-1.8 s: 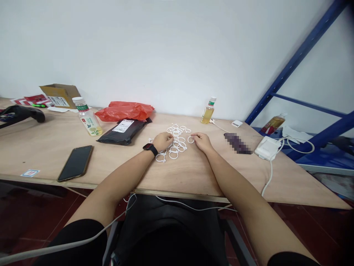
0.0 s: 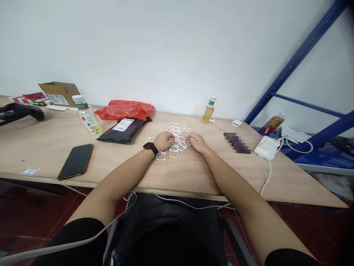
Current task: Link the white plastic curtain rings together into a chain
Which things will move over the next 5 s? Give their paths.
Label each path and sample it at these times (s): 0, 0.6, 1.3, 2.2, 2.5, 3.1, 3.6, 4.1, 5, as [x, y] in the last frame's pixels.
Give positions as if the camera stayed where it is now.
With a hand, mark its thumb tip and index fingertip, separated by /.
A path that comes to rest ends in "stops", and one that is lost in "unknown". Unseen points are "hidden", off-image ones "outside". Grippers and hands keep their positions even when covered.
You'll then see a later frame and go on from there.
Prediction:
left hand: [174, 139]/[175, 139] [174, 139]/[175, 140] [174, 139]/[175, 139] [178, 138]/[178, 140] [178, 138]/[177, 141] [176, 138]/[176, 139] [175, 134]/[176, 130] [168, 128]/[170, 126] [167, 130]/[170, 129]
right hand: [191, 139]/[185, 140] [190, 138]/[184, 136] [190, 136]/[187, 134] [182, 136]/[178, 137] [182, 136]/[178, 136] [183, 137]/[181, 134] [177, 137]/[177, 132] [181, 132]/[177, 127] [185, 138]/[182, 138]

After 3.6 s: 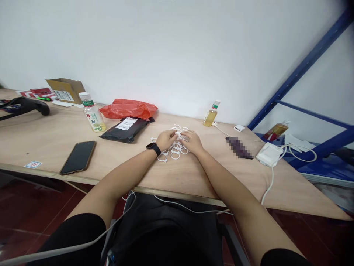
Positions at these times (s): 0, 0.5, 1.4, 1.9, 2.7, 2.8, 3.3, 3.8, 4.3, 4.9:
white plastic curtain ring: hidden hidden [187, 139] [193, 133] [192, 138] [192, 139] [191, 138] [190, 138] [187, 138] hidden
left hand: [177, 136]/[179, 132] [171, 129]/[173, 127] [170, 131]/[173, 130] [169, 132]/[171, 134] [172, 136]/[176, 134] [175, 139]/[179, 139] stops
right hand: [179, 139]/[179, 134] [184, 134]/[179, 129] [187, 140]/[184, 140] [196, 133]/[193, 133] [193, 137]/[190, 136] [194, 137]/[191, 136] [194, 137]/[190, 136] [194, 136]/[191, 138] [189, 137]/[184, 133] [184, 137]/[180, 135]

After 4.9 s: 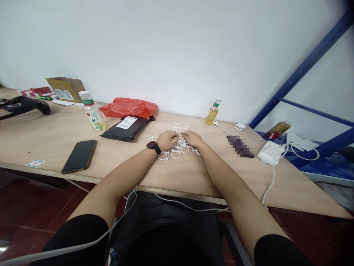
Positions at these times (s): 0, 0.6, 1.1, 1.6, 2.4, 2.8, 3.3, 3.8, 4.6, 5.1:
white plastic curtain ring: hidden hidden hidden [187, 128] [194, 132] [194, 137] [194, 137] [195, 140] hidden hidden
left hand: [177, 137]/[179, 138] [177, 136]/[178, 135] [173, 131]/[174, 126] [173, 131]/[176, 129] [172, 134]/[175, 136] [172, 136]/[176, 135] [170, 128]/[172, 127] [173, 132]/[175, 131] [165, 125]/[167, 124] [168, 128]/[172, 130]
right hand: [184, 135]/[181, 133] [182, 134]/[183, 131] [176, 131]/[175, 131] [192, 130]/[187, 124] [197, 131]/[194, 130] [197, 134]/[193, 134] [197, 134]/[192, 134] [197, 136]/[192, 137] [183, 131]/[179, 129] [190, 135]/[189, 132]

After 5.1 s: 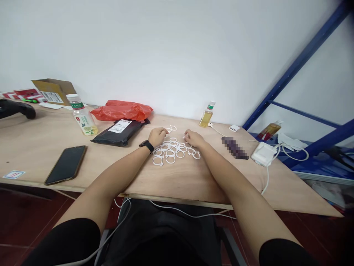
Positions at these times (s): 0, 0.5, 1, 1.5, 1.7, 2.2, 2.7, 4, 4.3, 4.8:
left hand: [163, 132]/[167, 134] [168, 138]/[173, 138] [168, 129]/[170, 128] [170, 130]/[171, 129] [167, 125]/[168, 123] [162, 125]/[160, 125] [164, 128]/[165, 127] [175, 140]/[178, 140] stops
right hand: [185, 138]/[184, 135] [198, 136]/[194, 136] [198, 138]/[193, 138] [197, 139]/[192, 138] [189, 139]/[187, 136] [173, 133]/[171, 131] [183, 135]/[184, 132] [178, 140]/[179, 140] [178, 141]/[177, 141] [180, 142]/[177, 142]

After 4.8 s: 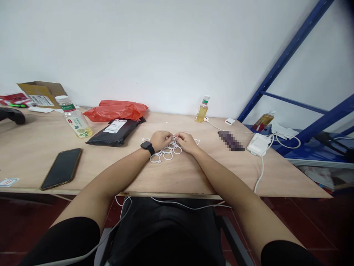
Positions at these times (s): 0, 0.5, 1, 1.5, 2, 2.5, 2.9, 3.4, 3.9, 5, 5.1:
pile of white plastic curtain rings: [169, 149] [169, 149] [169, 149] [172, 145] [171, 144] [172, 132] stops
left hand: [172, 137]/[173, 137] [176, 140]/[174, 142] [171, 136]/[169, 135] [156, 162]/[161, 138] [168, 156]/[167, 135] [169, 141]/[167, 128] [169, 137]/[167, 124] [164, 135]/[161, 136] [162, 133]/[162, 134] [171, 137]/[170, 139] [171, 138]/[170, 139]
right hand: [177, 138]/[173, 138] [180, 137]/[176, 139] [183, 137]/[177, 133] [183, 153]/[184, 135] [173, 155]/[174, 133] [172, 142]/[174, 127] [175, 133]/[177, 125] [172, 136]/[172, 135] stops

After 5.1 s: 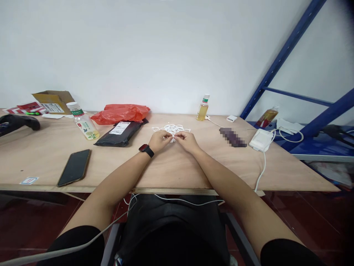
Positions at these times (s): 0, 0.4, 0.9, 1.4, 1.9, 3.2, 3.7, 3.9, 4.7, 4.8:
white plastic curtain ring: [173, 139] [172, 140] [168, 145] [172, 143] [172, 140] [164, 152] stops
left hand: [173, 137]/[172, 138] [172, 140]/[173, 140] [153, 123]/[158, 126] [173, 145]/[174, 142] [174, 138]/[173, 139] [171, 140]/[173, 137] [172, 139]/[173, 139] [171, 138]/[173, 139] [172, 139]/[172, 139] [170, 141]/[170, 141]
right hand: [175, 137]/[173, 136] [175, 142]/[173, 142] [186, 126]/[183, 130] [175, 144]/[173, 143] [174, 138]/[173, 140] [174, 140]/[171, 140] [173, 138]/[172, 137] stops

